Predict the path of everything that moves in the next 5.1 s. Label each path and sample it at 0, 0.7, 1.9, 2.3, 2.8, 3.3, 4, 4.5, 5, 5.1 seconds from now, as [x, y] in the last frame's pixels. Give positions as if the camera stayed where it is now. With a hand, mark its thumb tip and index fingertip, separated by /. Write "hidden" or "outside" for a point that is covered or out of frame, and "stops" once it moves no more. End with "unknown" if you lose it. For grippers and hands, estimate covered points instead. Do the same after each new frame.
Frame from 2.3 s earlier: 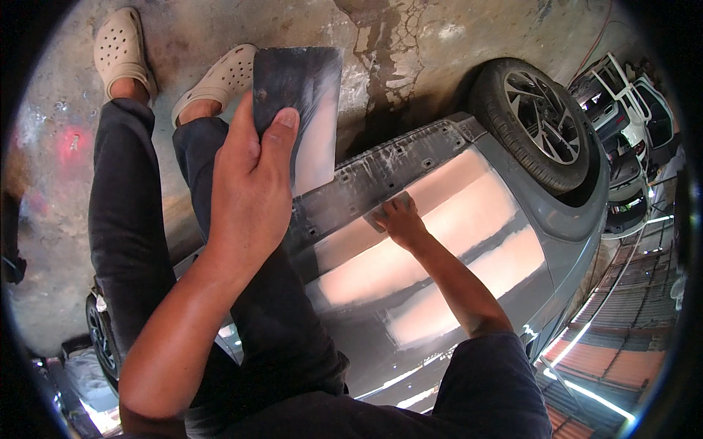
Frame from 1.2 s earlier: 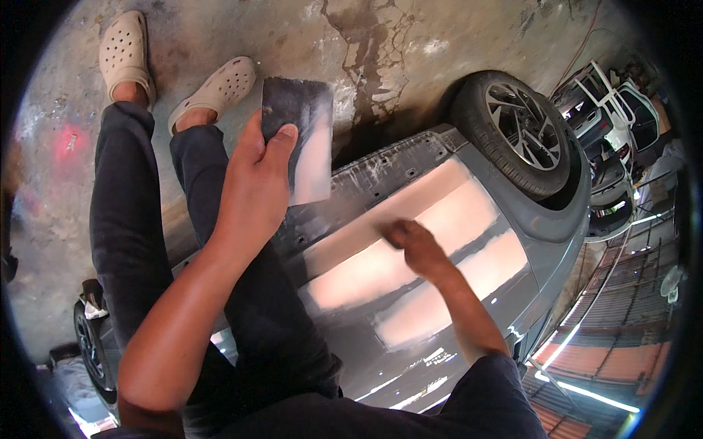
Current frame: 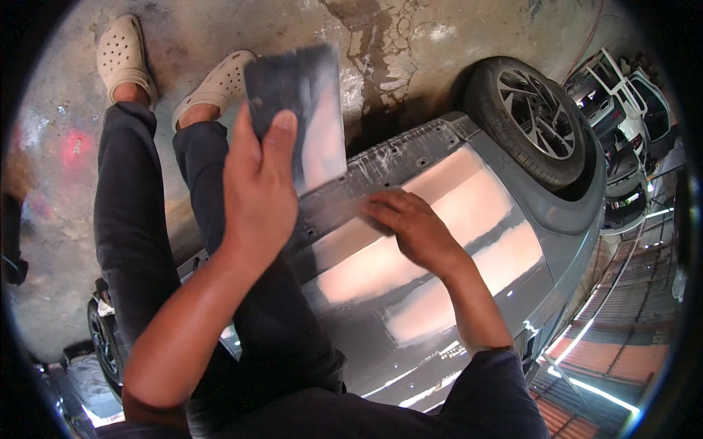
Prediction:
large dark metal putty plate with pink filler: [298, 119] [291, 120] [288, 118] [278, 114] [277, 184] [280, 205] [246, 151] stops
small metal putty spreader: [378, 214] [372, 223] [377, 234] [388, 255] [318, 241] [355, 220] [388, 245] [389, 244] [395, 252] [402, 253]
left hand: [287, 118]/[289, 107] [282, 110]/[288, 100] [278, 108]/[282, 99] [269, 97]/[273, 91] [265, 163]/[267, 155] [267, 194]/[270, 178] [232, 146]/[231, 131] [233, 145]/[235, 126] [235, 142]/[237, 125] [237, 141]/[239, 122]
right hand: [398, 225]/[363, 211] [367, 236]/[353, 224] [373, 240]/[368, 240] [389, 266]/[375, 258] [321, 276]/[314, 237] [360, 249]/[343, 221] [385, 259]/[371, 249] [384, 257]/[375, 250] [391, 265]/[381, 258] [398, 266]/[386, 258]

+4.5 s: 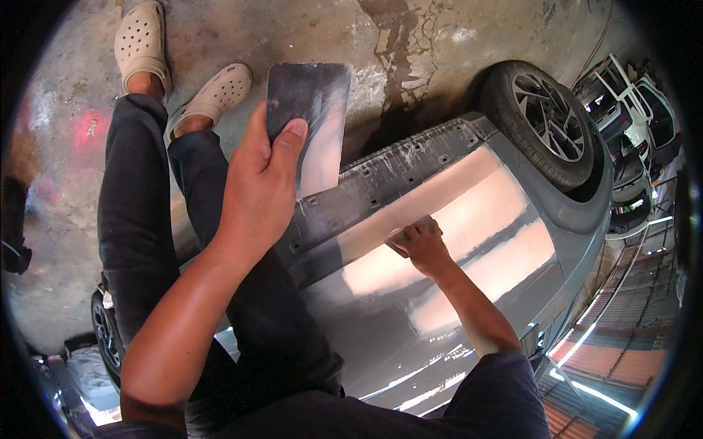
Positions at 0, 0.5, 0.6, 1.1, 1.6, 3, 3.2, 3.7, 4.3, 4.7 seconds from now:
large dark metal putty plate with pink filler: [306, 128] [309, 129] [311, 128] [309, 130] [307, 124] [303, 123] [301, 122] [299, 123] [325, 162] [337, 155]
small metal putty spreader: [413, 236] [419, 244] [425, 244] [432, 228] [433, 227] [397, 210] [396, 211] [409, 242] [377, 210] [379, 193]
left hand: [299, 121]/[292, 104] [299, 118]/[292, 104] [302, 117]/[296, 101] [303, 118]/[300, 103] [300, 113]/[294, 96] [294, 111]/[289, 96] [293, 111]/[287, 99] [289, 106]/[287, 93] [313, 137]/[318, 134] [329, 146]/[322, 139]
right hand: [409, 248]/[399, 242] [415, 257]/[405, 250] [422, 258]/[409, 250] [434, 243]/[418, 227] [436, 245]/[419, 230] [391, 222]/[381, 212] [389, 222]/[379, 213] [403, 249]/[398, 249] [381, 231]/[363, 186] [395, 218]/[365, 187]

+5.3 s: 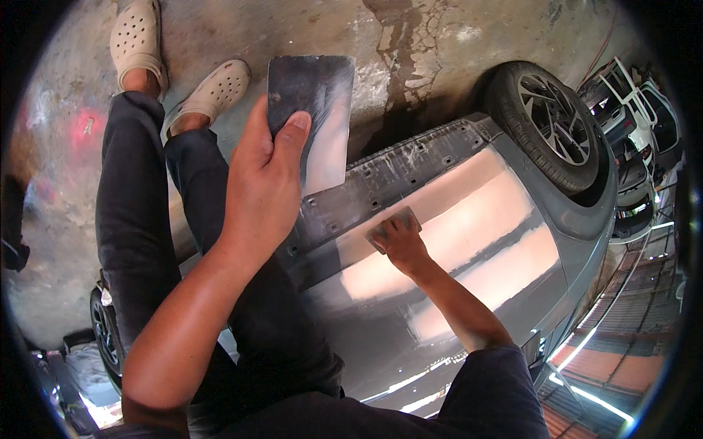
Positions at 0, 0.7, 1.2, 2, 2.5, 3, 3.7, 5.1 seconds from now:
large dark metal putty plate with pink filler: [310, 124] [302, 128] [303, 124] [293, 118] [308, 152] [301, 124] [307, 119] [308, 103]
small metal putty spreader: [393, 228] [390, 229] [386, 220] [406, 247] [358, 212] [478, 177] [508, 143] [443, 188]
left hand: [299, 113]/[303, 102] [292, 115]/[295, 100] [293, 110]/[293, 98] [286, 98]/[291, 87] [293, 129]/[299, 123] [291, 102]/[290, 93] [298, 98]/[290, 90] [296, 77]/[289, 76]
right hand: [385, 245]/[374, 234] [383, 241]/[374, 233] [375, 234]/[368, 223] [410, 252]/[392, 244] [368, 233]/[344, 193] [484, 171]/[489, 158] [517, 134]/[522, 131] [451, 180]/[457, 175]

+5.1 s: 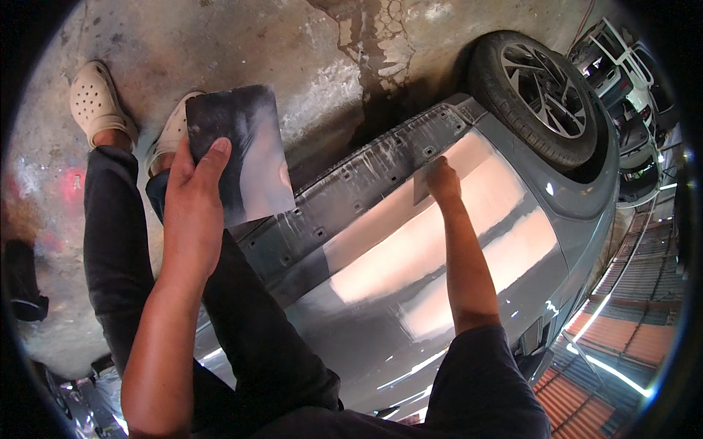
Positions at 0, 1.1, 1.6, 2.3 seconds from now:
large dark metal putty plate with pink filler: [241, 156] [236, 214] outside hidden
small metal putty spreader: [427, 180] [340, 242] [406, 397] outside
left hand: [219, 139]/[221, 129] [213, 202]/[203, 178] outside unknown
right hand: [435, 172]/[440, 165] [344, 265]/[348, 241] [405, 392]/[404, 409] outside

